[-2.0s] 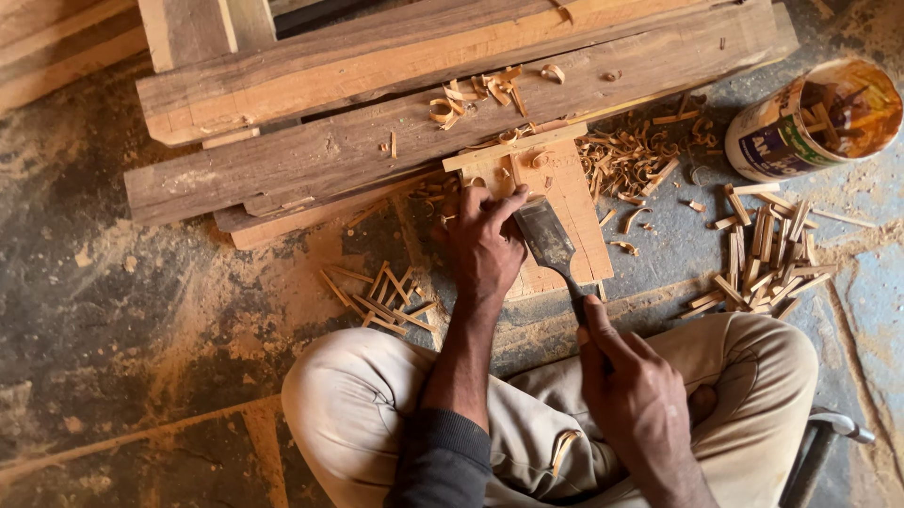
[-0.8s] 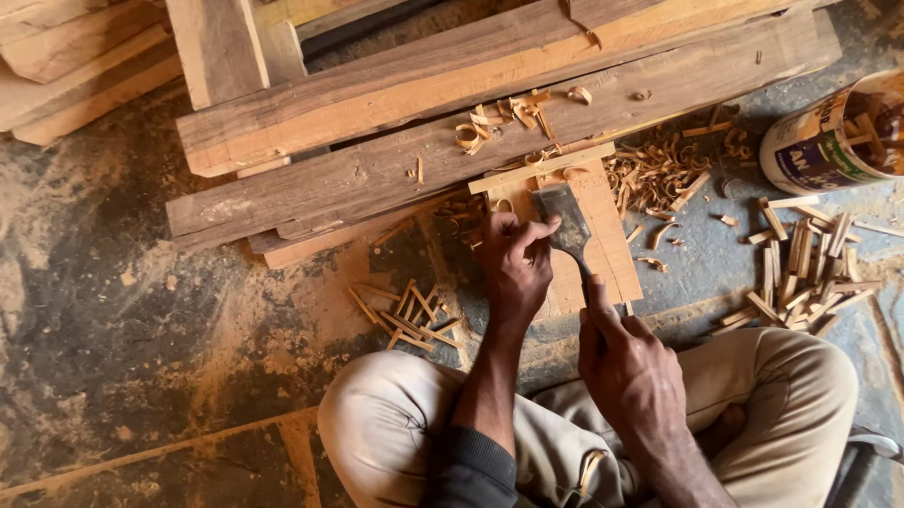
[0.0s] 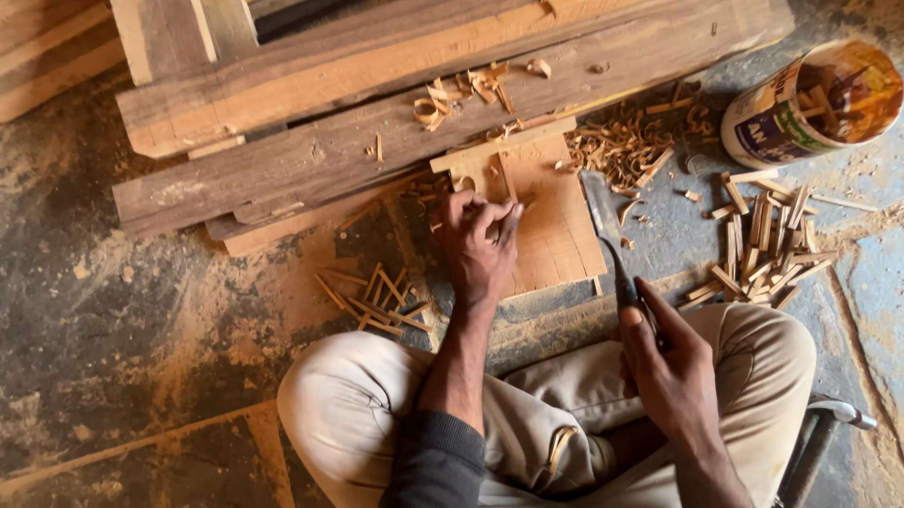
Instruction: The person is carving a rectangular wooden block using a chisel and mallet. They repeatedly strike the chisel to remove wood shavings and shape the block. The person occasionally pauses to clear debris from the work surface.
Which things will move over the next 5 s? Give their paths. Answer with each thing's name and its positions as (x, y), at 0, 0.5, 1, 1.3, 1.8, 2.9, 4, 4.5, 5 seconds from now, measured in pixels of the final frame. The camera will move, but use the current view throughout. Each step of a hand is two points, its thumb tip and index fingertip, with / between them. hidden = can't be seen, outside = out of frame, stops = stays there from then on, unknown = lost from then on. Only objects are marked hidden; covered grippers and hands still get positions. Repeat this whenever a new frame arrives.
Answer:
wide chisel with wooden handle: (617, 261) (567, 275) (567, 277) (569, 276) (566, 272) (655, 211) (702, 190) (702, 204) (717, 253)
left hand: (518, 204)/(505, 211) (514, 223)/(507, 186) (516, 225)/(509, 189) (527, 231)/(508, 192) (515, 217)/(522, 213) (442, 179)/(432, 177) (605, 148)/(612, 127) (615, 288)/(622, 260) (689, 219)/(702, 180)
right hand: (629, 315)/(640, 281) (585, 334)/(596, 291) (586, 336)/(591, 289) (589, 332)/(595, 286) (579, 329)/(588, 283) (641, 264)/(632, 239) (673, 249)/(668, 210) (665, 276)/(668, 224) (712, 345)/(677, 266)

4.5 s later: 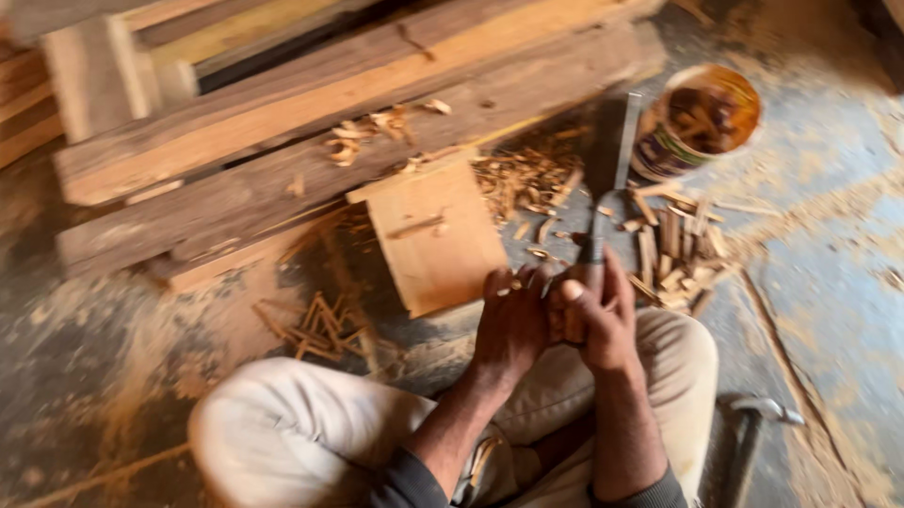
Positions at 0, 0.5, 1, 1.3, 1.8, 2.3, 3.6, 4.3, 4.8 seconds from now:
wide chisel with wooden handle: (599, 219) (608, 262) (618, 271) (655, 266) (619, 250) (598, 237) (530, 252) (491, 287) (487, 291)
small flat wooden stick: hidden hidden hidden hidden (459, 248) (422, 201) (417, 201) (428, 201) (425, 202)
left hand: (549, 304)/(553, 277) (617, 234)/(622, 198) (683, 208)/(671, 217) (677, 192)/(677, 205) (451, 258)/(462, 231) (444, 240)/(436, 205) (444, 238)/(430, 215) (446, 246)/(439, 209) (439, 249)/(436, 209)
right hand: (570, 287)/(577, 239) (603, 348)/(581, 277) (610, 352)/(589, 283) (630, 347)/(615, 282) (604, 331)/(589, 266) (584, 311)/(578, 256) (539, 322)/(553, 260) (512, 349)/(519, 300) (508, 349)/(513, 303)

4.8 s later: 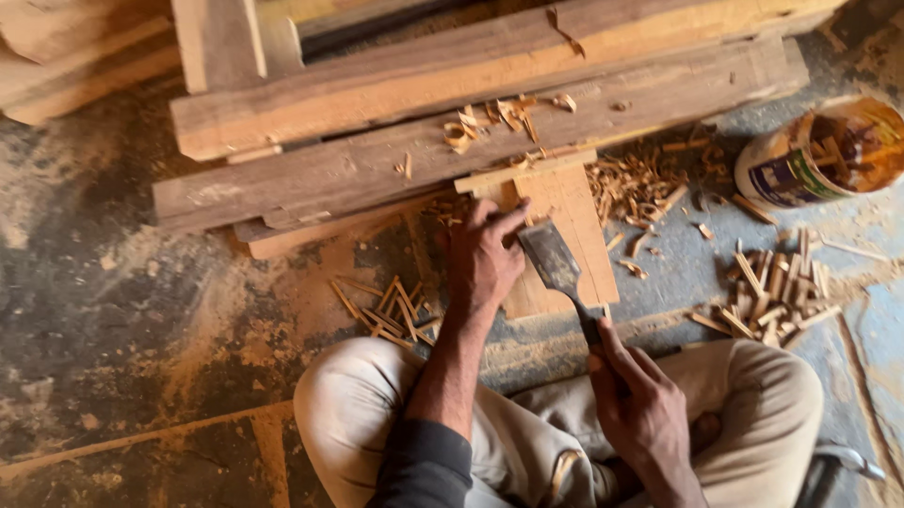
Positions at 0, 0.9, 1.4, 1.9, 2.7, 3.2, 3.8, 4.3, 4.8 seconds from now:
wide chisel with wooden handle: (576, 299) (578, 299) (574, 300) (557, 263) (580, 299) (574, 301) (553, 261) (579, 304) (575, 298)
small flat wooden stick: (511, 198) (516, 201) (515, 201) (515, 203) stops
left hand: (517, 247)/(523, 207) (537, 231)/(515, 218) (531, 229)/(514, 225) (530, 224)/(520, 232) (528, 231)/(514, 231) (534, 236)/(529, 245) (533, 241)/(524, 241) (538, 238)/(511, 221) (537, 231)/(530, 239)
right hand: (593, 362)/(604, 316) (591, 360)/(603, 318) (585, 357)/(596, 318) (562, 315)/(571, 273) (595, 358)/(604, 318) (578, 357)/(593, 316) (553, 313)/(567, 271) (595, 370)/(611, 323) (583, 367)/(596, 319)

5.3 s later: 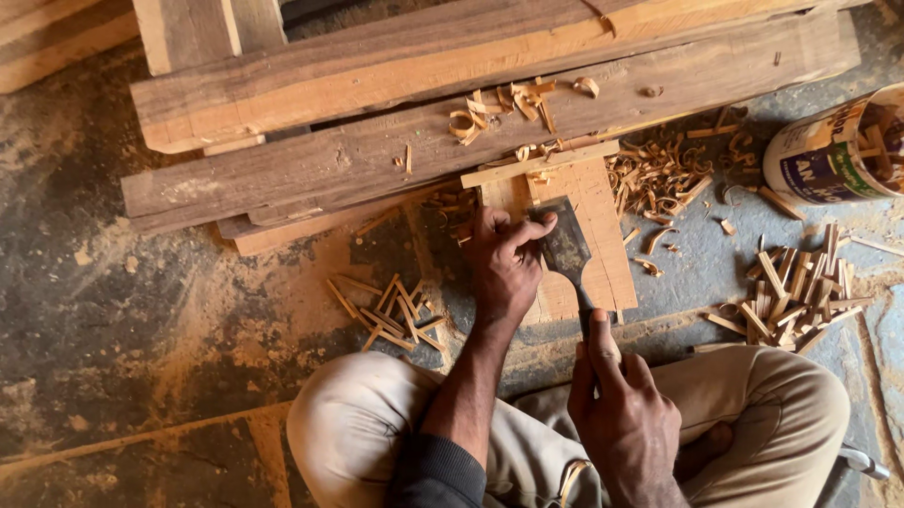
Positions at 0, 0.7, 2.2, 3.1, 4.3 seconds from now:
wide chisel with wooden handle: (581, 289) (573, 266) (652, 259) (588, 301) (609, 259)
left hand: (544, 231)/(546, 229) (540, 226)/(525, 204) (535, 212)/(515, 219) (525, 244)/(528, 197) (541, 221)/(515, 193)
right hand: (581, 350)/(598, 308) (575, 323)/(588, 283) (653, 313)/(658, 272) (605, 368)/(614, 324) (632, 302)/(620, 272)

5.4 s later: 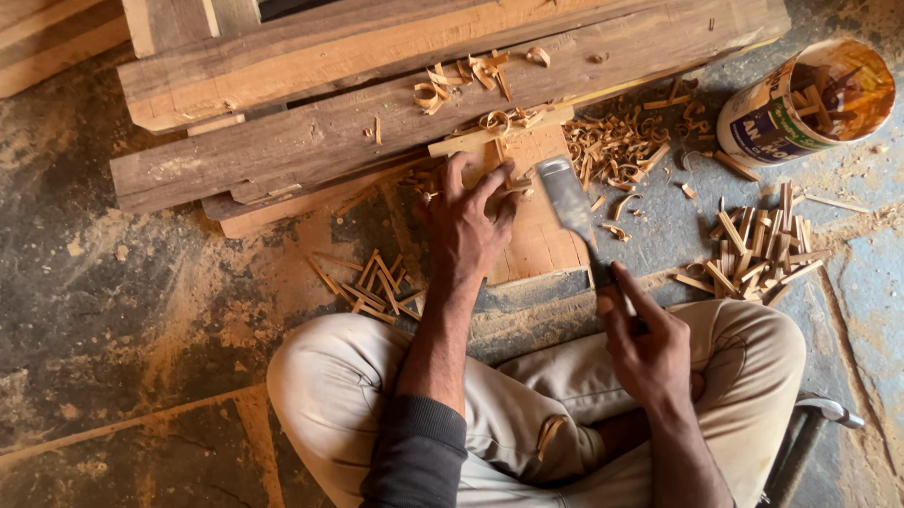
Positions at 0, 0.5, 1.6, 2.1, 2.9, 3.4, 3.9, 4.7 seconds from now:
wide chisel with wooden handle: (590, 247) (563, 260) (529, 222) (594, 249) (544, 226) (569, 228) (630, 220) (620, 231)
left hand: (513, 201)/(506, 168) (507, 214)/(505, 170) (516, 202)/(509, 204) (519, 195)/(490, 169) (515, 198)/(513, 197) (517, 195)/(499, 179) (507, 185)/(489, 187) (505, 190)/(495, 169)
right hand: (605, 304)/(620, 266) (581, 316)/(592, 275) (531, 277)/(546, 230) (605, 313)/(622, 269) (553, 286)/(564, 243) (594, 264)/(585, 250) (652, 268)/(630, 239) (636, 280)/(631, 244)

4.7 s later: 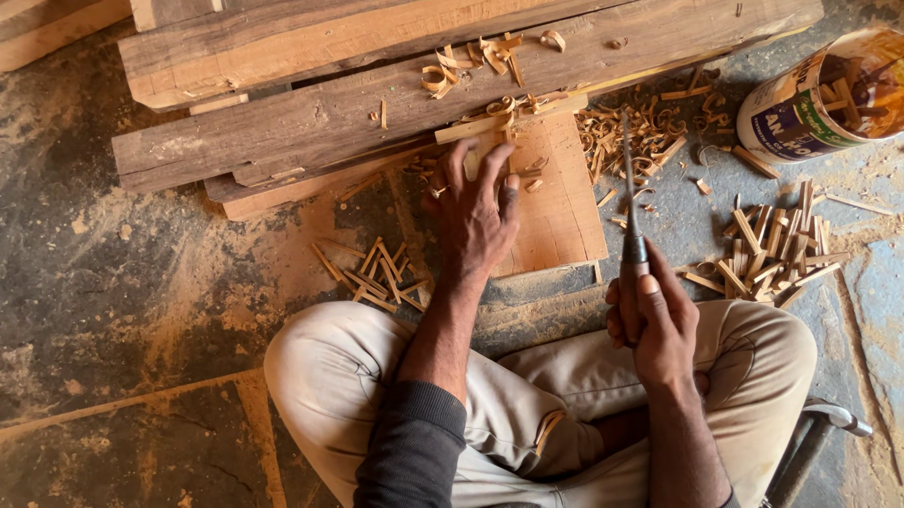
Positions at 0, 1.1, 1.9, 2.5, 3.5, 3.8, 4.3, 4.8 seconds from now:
wide chisel with wooden handle: (631, 226) (562, 259) (541, 212) (559, 249) (561, 238) (553, 222) (637, 220) (594, 232)
small flat wooden stick: (501, 150) (506, 159) (503, 158) (506, 168) (508, 165) (505, 164) (504, 163) hidden
left hand: (514, 179)/(504, 158) (511, 196)/(518, 177) (519, 189)/(516, 184) (516, 192)/(516, 191) (521, 190)/(524, 182) (522, 189)/(518, 188) (518, 182)/(509, 174) (407, 243)/(409, 221)
right hand: (646, 276)/(643, 239) (570, 318)/(582, 274) (542, 264)/(554, 218) (557, 305)/(572, 261) (559, 297)/(573, 252) (548, 273)/(562, 232) (655, 258)/(626, 256) (582, 271)/(595, 232)

